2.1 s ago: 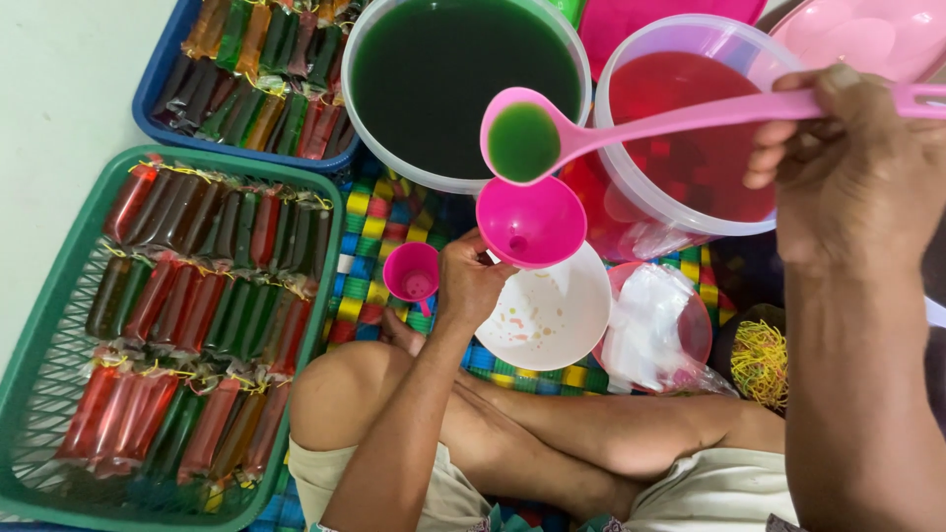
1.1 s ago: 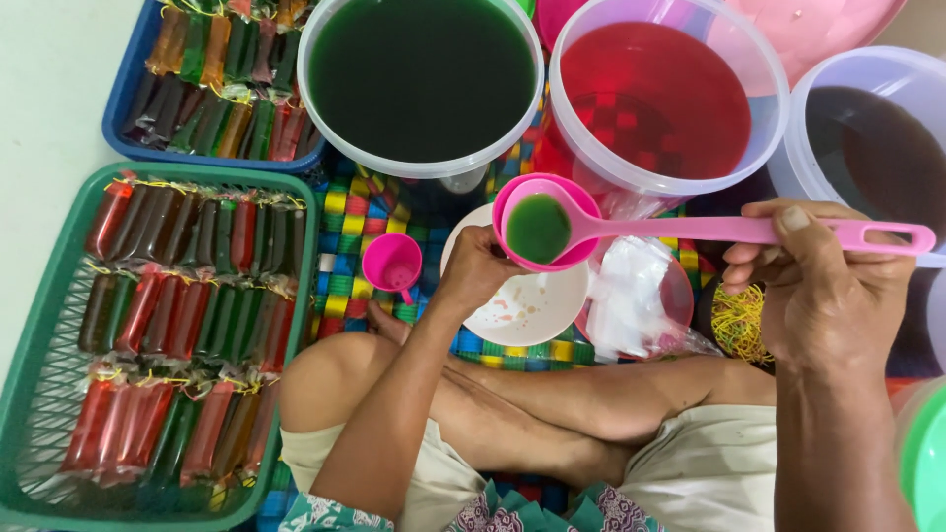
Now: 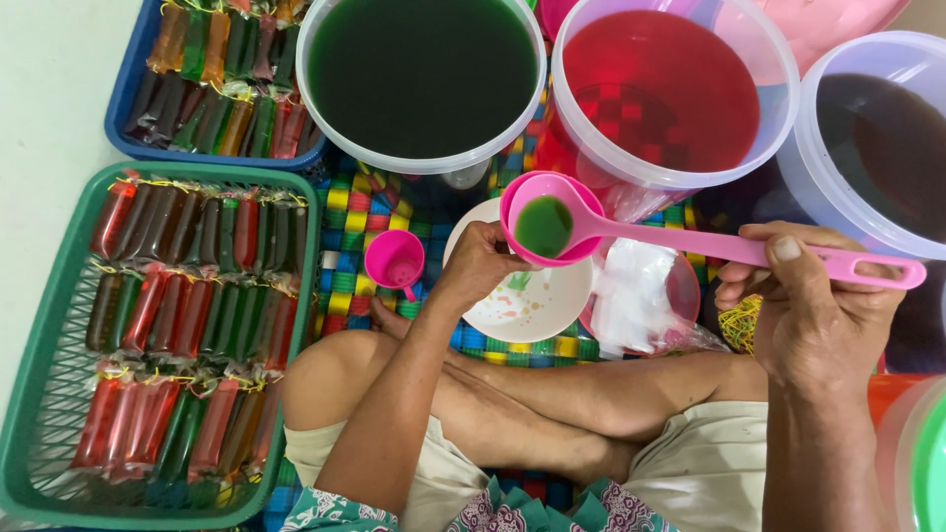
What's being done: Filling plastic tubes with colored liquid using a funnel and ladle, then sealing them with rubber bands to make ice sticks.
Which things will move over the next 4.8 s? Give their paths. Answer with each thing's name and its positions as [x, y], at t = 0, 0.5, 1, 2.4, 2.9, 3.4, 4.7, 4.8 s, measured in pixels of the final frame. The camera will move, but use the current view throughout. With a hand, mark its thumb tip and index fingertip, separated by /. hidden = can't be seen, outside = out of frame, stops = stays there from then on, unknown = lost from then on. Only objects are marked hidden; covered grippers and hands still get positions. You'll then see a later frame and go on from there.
pink plastic ladle: [677, 238] [680, 237] [676, 234] [675, 230] [672, 223] [659, 202] [556, 52] [552, 54]
pink funnel: [550, 223] [546, 222] [538, 220] [539, 215] [537, 216] [523, 208] [496, 185] [497, 184]
plastic tube of green liquid: [517, 281] [519, 284] [513, 277] [510, 274] [509, 273] [497, 266] hidden hidden
left hand: [537, 268]/[539, 243] [527, 268]/[534, 248] [524, 263]/[529, 237] [527, 260]/[527, 236] [527, 259]/[527, 233] [517, 251]/[512, 228] [489, 231]/[484, 205] [489, 230]/[484, 204]
right hand: [785, 241]/[763, 233] [788, 235]/[768, 228] [783, 234]/[759, 225] [785, 233]/[764, 226] [792, 217]/[764, 215] [778, 185]/[756, 184] [632, 26]/[617, 22] [613, 40]/[605, 30]

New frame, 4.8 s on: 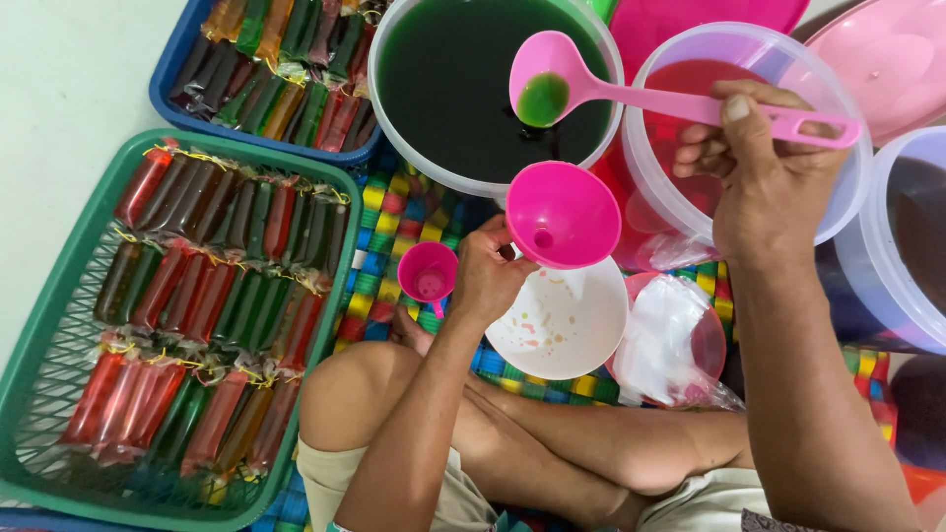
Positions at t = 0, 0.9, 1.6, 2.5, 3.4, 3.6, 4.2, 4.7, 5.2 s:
pink plastic ladle: [662, 102] [667, 115] [757, 230] [721, 295] [621, 297] [618, 292] [604, 288] [600, 287] [589, 281]
pink funnel: [562, 216] [564, 218] [579, 242] [578, 246] [568, 237] [559, 230] [547, 231] stops
left hand: [546, 261]/[545, 234] [550, 264]/[550, 237] [564, 280]/[562, 259] [562, 288]/[565, 265] [567, 278]/[560, 260] [562, 272]/[553, 255] [547, 264]/[542, 254] stops
right hand: [736, 100]/[725, 86] [718, 197]/[721, 167] [926, 276]/[897, 261] [777, 341]/[771, 319] [685, 306]/[670, 297] [683, 301]/[668, 293] [662, 295]/[650, 287] [656, 294]/[646, 286] [652, 305]/[640, 307]

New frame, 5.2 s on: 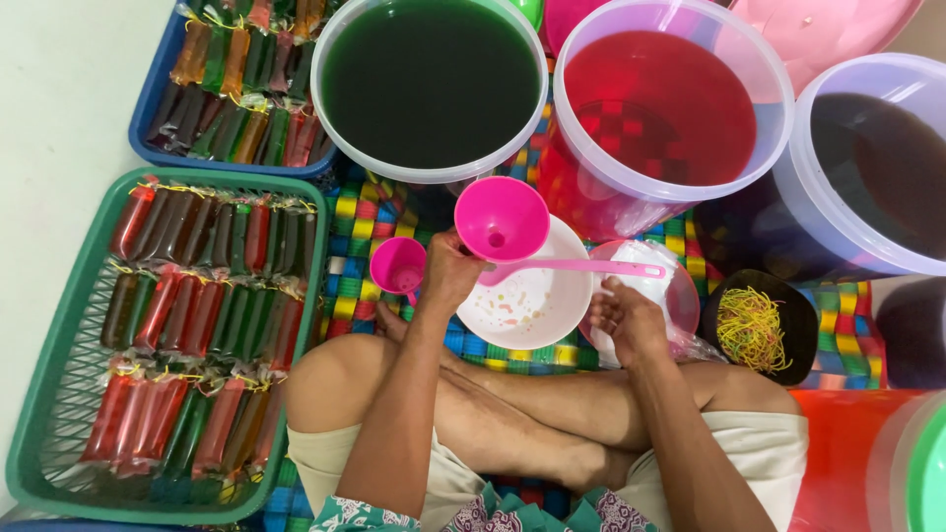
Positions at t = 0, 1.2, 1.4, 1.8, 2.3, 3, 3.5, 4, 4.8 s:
pink funnel: [501, 220] [513, 220] [517, 217] [526, 205] [540, 199] [537, 193] [474, 203] [389, 247] [391, 259]
left hand: [506, 256]/[498, 247] [513, 253]/[507, 241] [513, 254]/[508, 239] [509, 250]/[507, 239] [511, 246]/[509, 239] [506, 238]/[504, 231] [415, 238]/[412, 229] [318, 255]/[312, 252] [311, 256]/[305, 254]
right hand: [616, 279]/[606, 282] [526, 261]/[529, 255] [527, 259]/[531, 251] [538, 249]/[543, 242] [548, 246]/[555, 239] [544, 243]/[550, 234] [489, 256]/[495, 246] [415, 288]/[417, 278] [416, 299]/[416, 262]

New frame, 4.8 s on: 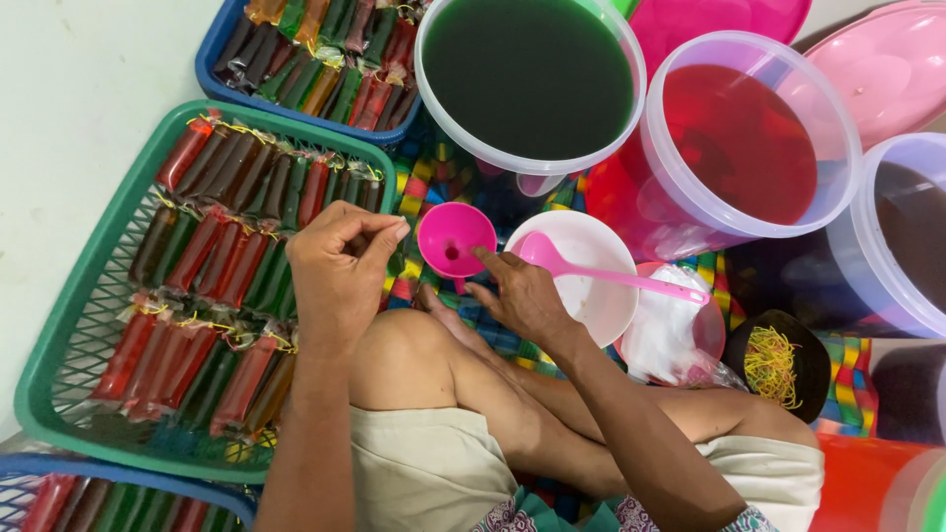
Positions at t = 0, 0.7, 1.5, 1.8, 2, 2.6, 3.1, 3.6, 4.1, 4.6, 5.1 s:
plastic tube of green liquid: hidden [524, 242] [554, 252] [554, 251] [552, 258] [557, 258] [559, 257] stops
left hand: [407, 225]/[402, 222] [544, 217]/[543, 210] [560, 252]/[565, 244] [557, 252]/[564, 246] [560, 250]/[566, 244] [557, 253]/[566, 247] [559, 253]/[563, 249] [558, 254]/[565, 248] [558, 250]/[571, 244] [557, 248]/[568, 244] [563, 252]/[567, 252]
right hand: [468, 287]/[473, 250] [568, 233]/[569, 210] [585, 248]/[583, 234] [575, 253]/[571, 237] [569, 255]/[566, 243] [566, 249]/[563, 248] [573, 248]/[571, 250] stops

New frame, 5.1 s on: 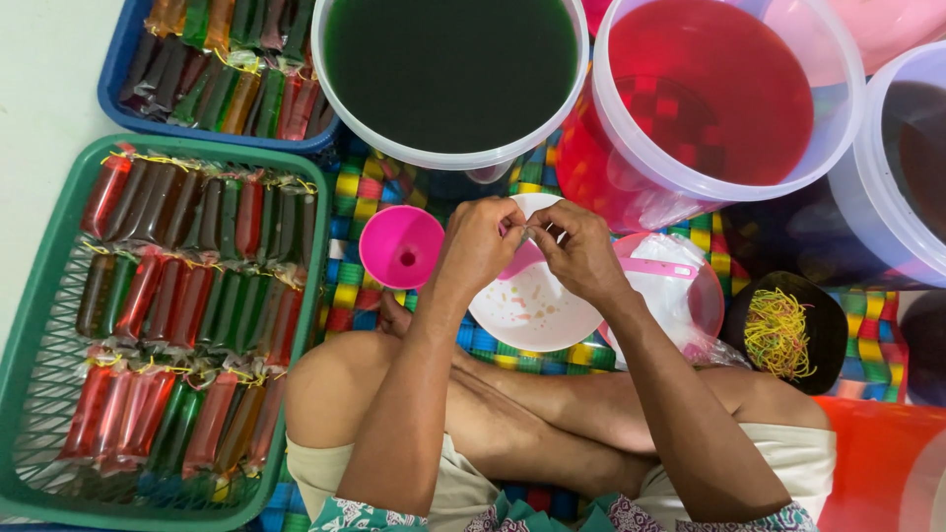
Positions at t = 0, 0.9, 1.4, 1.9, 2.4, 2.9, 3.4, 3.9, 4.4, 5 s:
plastic tube of green liquid: [525, 235] [525, 234] [523, 238] [520, 236] [525, 231] [530, 225] [535, 226] [523, 245] [536, 273] [552, 279]
left hand: [520, 233]/[524, 232] [518, 228]/[525, 229] [514, 226]/[522, 222] [506, 208]/[523, 205] [515, 224]/[526, 211] [546, 226]/[549, 208] [549, 225]/[554, 213] [547, 218]/[543, 216] [550, 232]/[545, 231] [535, 230]/[528, 233]
right hand: [533, 230]/[531, 229] [534, 231]/[533, 232] [529, 232]/[525, 231] [526, 230]/[526, 233] [538, 219]/[534, 220] [546, 210]/[540, 216] [553, 206]/[548, 211] [529, 260]/[518, 222] [526, 278]/[529, 269] [564, 266]/[549, 295]

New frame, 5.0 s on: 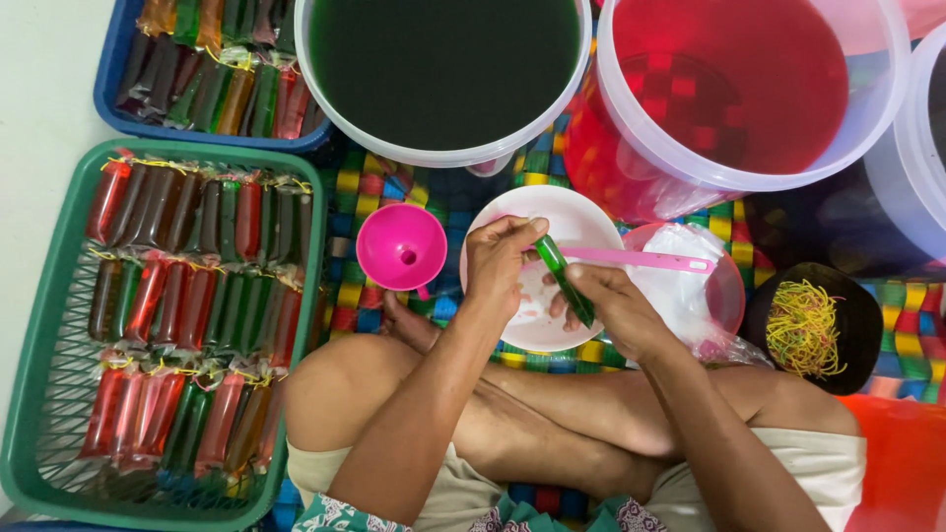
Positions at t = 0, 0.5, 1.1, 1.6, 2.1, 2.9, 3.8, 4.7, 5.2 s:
plastic tube of green liquid: [563, 276] [570, 248] [570, 250] [581, 251] [578, 257] [574, 256] [579, 259] [571, 259] [565, 255]
left hand: [545, 224]/[538, 227] [529, 226]/[524, 230] [526, 229]/[521, 235] [531, 225]/[526, 231] [533, 228]/[529, 232] [527, 223]/[523, 228] [528, 231]/[529, 238] [519, 230]/[521, 239] [517, 227]/[518, 235]
right hand: [574, 263]/[559, 293] [585, 257]/[589, 244] [608, 250]/[601, 258] [651, 232]/[608, 251] [614, 253]/[606, 279] [619, 237]/[586, 281] [637, 246]/[600, 263] [587, 280]/[599, 253] [608, 256]/[589, 283]

